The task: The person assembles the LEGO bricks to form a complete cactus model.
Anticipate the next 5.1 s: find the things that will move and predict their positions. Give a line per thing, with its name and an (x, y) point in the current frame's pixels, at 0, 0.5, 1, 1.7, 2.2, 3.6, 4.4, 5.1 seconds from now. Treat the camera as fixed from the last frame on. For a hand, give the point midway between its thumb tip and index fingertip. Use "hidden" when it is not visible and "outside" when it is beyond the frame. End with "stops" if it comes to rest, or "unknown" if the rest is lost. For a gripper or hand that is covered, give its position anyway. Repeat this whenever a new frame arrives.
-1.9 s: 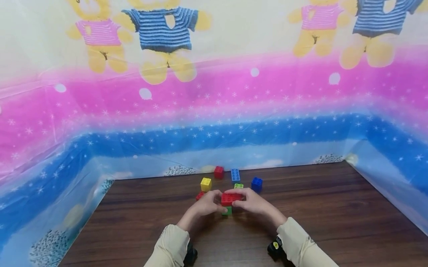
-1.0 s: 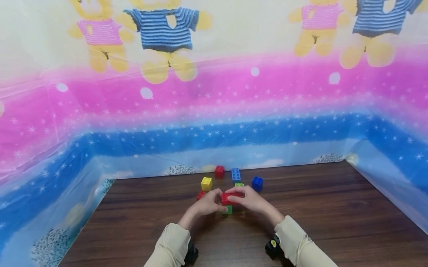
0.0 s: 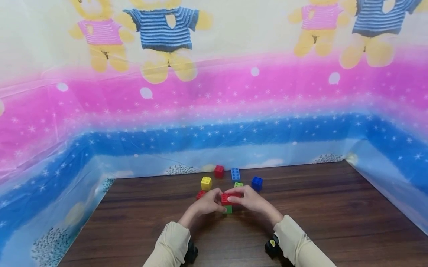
right hand: (221, 193) (221, 194) (221, 194) (222, 194) (224, 193) (235, 180) (232, 184) (229, 180)

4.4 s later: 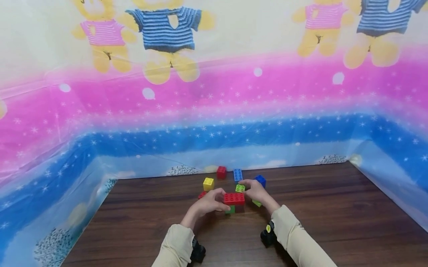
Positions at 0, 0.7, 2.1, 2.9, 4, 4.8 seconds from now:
lime green square brick: (240, 188) (238, 186) (229, 193) stops
right hand: (235, 185) (232, 181) (222, 188) stops

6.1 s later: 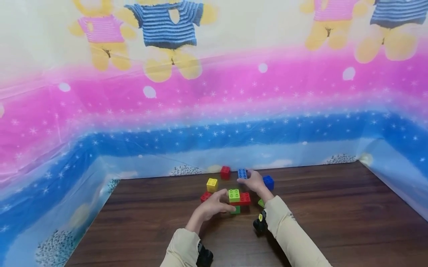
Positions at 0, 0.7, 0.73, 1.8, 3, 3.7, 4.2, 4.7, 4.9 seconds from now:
long light blue brick: (242, 174) (239, 175) (240, 176) (237, 177) (228, 189) stops
right hand: (238, 171) (238, 176) (238, 176) (238, 175) (227, 182) stops

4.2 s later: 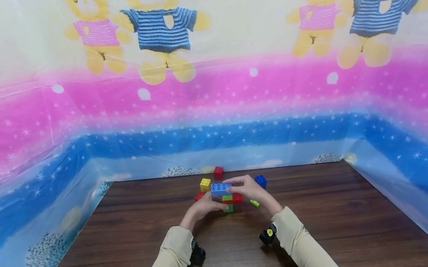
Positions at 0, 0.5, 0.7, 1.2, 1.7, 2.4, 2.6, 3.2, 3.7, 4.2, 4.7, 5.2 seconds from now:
right hand: (221, 183) (220, 184) (221, 184) (221, 184) (221, 184) (221, 184) (221, 184) (220, 184) (229, 179) (242, 179) (245, 188) (249, 196)

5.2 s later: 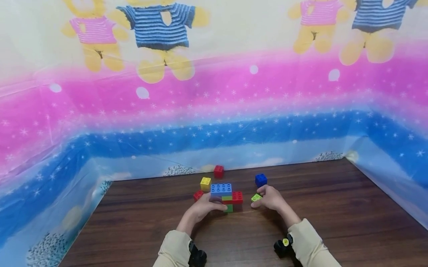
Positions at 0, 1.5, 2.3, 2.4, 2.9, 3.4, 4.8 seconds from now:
flat lime green brick: (256, 198) (245, 188) (243, 193) stops
right hand: (249, 195) (238, 184) (235, 185) stops

